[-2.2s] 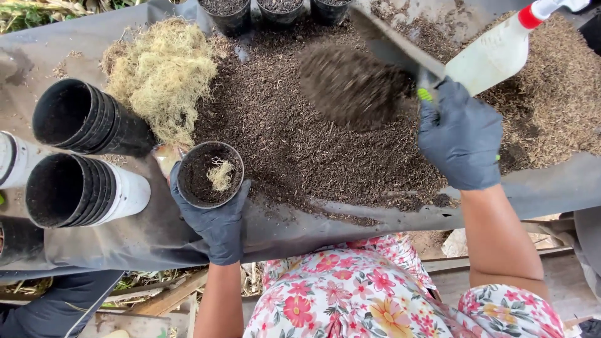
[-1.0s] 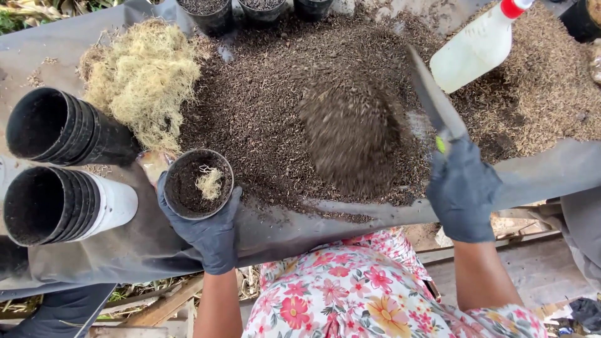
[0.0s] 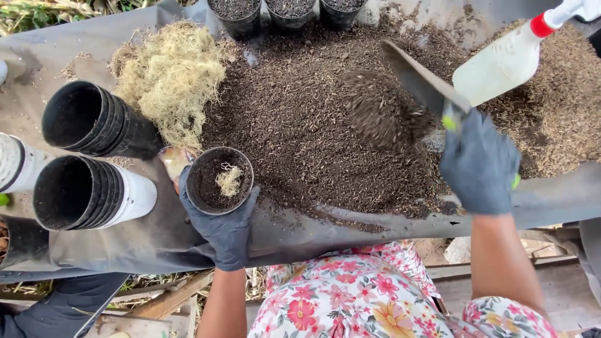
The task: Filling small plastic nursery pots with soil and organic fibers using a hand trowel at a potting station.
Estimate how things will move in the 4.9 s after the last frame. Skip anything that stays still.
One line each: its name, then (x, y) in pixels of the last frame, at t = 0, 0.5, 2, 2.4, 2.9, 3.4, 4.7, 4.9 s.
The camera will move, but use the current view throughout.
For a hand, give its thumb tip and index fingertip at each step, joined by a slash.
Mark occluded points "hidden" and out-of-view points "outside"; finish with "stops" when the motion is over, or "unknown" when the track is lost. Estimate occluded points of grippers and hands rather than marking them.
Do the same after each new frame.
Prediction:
metal hand trowel with green and gray handle: (444, 99) (419, 67) (418, 164) (420, 145) (403, 203) (419, 155) (328, 186) (351, 165)
left hand: (256, 186)/(186, 172) (256, 185)/(188, 171) (255, 183)/(185, 173) (256, 184)/(186, 173) (256, 185)/(190, 171) (255, 187)/(185, 175) (252, 197)/(178, 184) (253, 207)/(178, 184)
right hand: (452, 128)/(465, 127) (439, 84)/(434, 93) (435, 171)/(438, 182) (431, 157)/(444, 161) (442, 218)/(412, 186) (443, 167)/(426, 149) (334, 204)/(340, 171) (363, 177)/(364, 153)

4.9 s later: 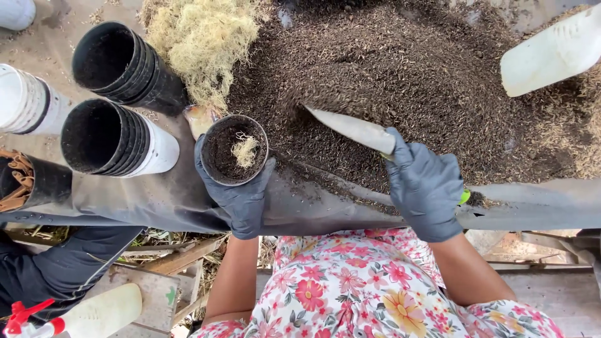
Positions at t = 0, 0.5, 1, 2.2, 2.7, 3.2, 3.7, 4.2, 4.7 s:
metal hand trowel with green and gray handle: (378, 140) (364, 142) (323, 137) (384, 137) (473, 91) (404, 50) (446, 44) (425, 17) (465, 11)
small black plastic nursery pot with soil: (234, 151) (229, 155) (218, 159) (230, 153) (237, 148) (236, 150) (237, 149) (240, 147) (243, 146)
left hand: (271, 174)/(200, 141) (268, 161)/(194, 149) (245, 151)/(183, 154) (270, 160)/(198, 145) (273, 155)/(206, 138) (271, 158)/(202, 138) (274, 157)/(206, 135) (276, 156)/(204, 136) (279, 157)/(209, 134)
right hand: (389, 154)/(395, 128) (383, 175)/(369, 143) (350, 153)/(325, 144) (385, 144)/(408, 127) (460, 140)/(486, 81) (424, 56)/(412, 48) (469, 52)/(461, 57) (447, 36)/(430, 33) (477, 19)/(484, 37)

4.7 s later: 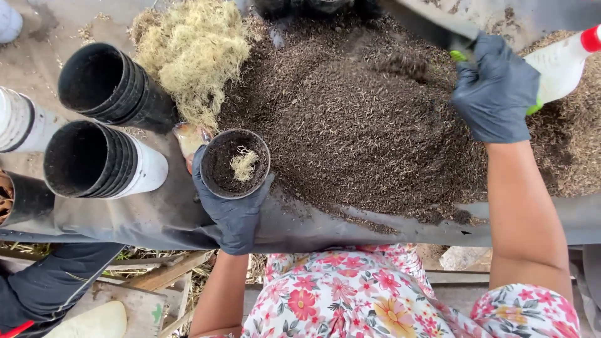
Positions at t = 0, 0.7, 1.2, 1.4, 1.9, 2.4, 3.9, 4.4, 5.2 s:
metal hand trowel with green and gray handle: (453, 36) (471, 68) (459, 85) (451, 68) (370, 44) (408, 86) (440, 116) (450, 115) (404, 68)
small black plastic nursery pot with soil: (235, 164) (234, 163) (232, 164) (233, 164) (227, 162) (233, 162) (275, 117) (285, 110) (292, 110)
left hand: (271, 175)/(200, 152) (271, 173)/(199, 151) (269, 171)/(198, 153) (268, 174)/(196, 156) (263, 169)/(196, 152) (268, 170)/(200, 151) (304, 136)/(249, 96) (315, 129)/(257, 87) (323, 129)/(263, 88)
right hand: (465, 44)/(471, 60) (479, 92)/(482, 94) (464, 103)/(462, 97) (467, 87)/(462, 82) (378, 58)/(377, 47) (424, 99)/(418, 89) (449, 135)/(445, 120) (470, 116)/(479, 124) (445, 66)/(443, 37)

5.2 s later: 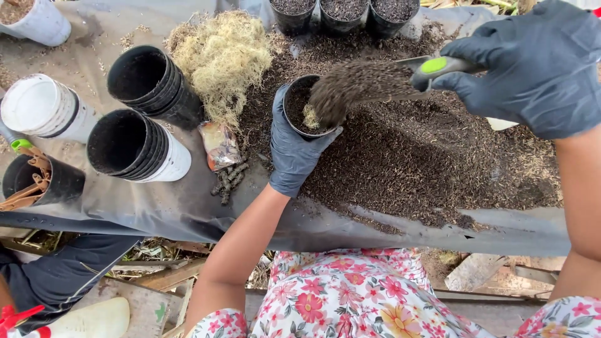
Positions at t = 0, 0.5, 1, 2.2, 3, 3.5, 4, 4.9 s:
metal hand trowel with green and gray handle: (413, 73) (390, 80) (404, 67) (427, 58) (398, 101) (400, 106) (382, 116) (452, 102)
right hand: (450, 72)/(448, 47) (441, 70)/(429, 60) (452, 58)/(443, 56) (479, 75)/(473, 55) (456, 108)/(443, 116) (424, 114)/(415, 119) (412, 123)/(404, 128) (453, 116)/(481, 114)

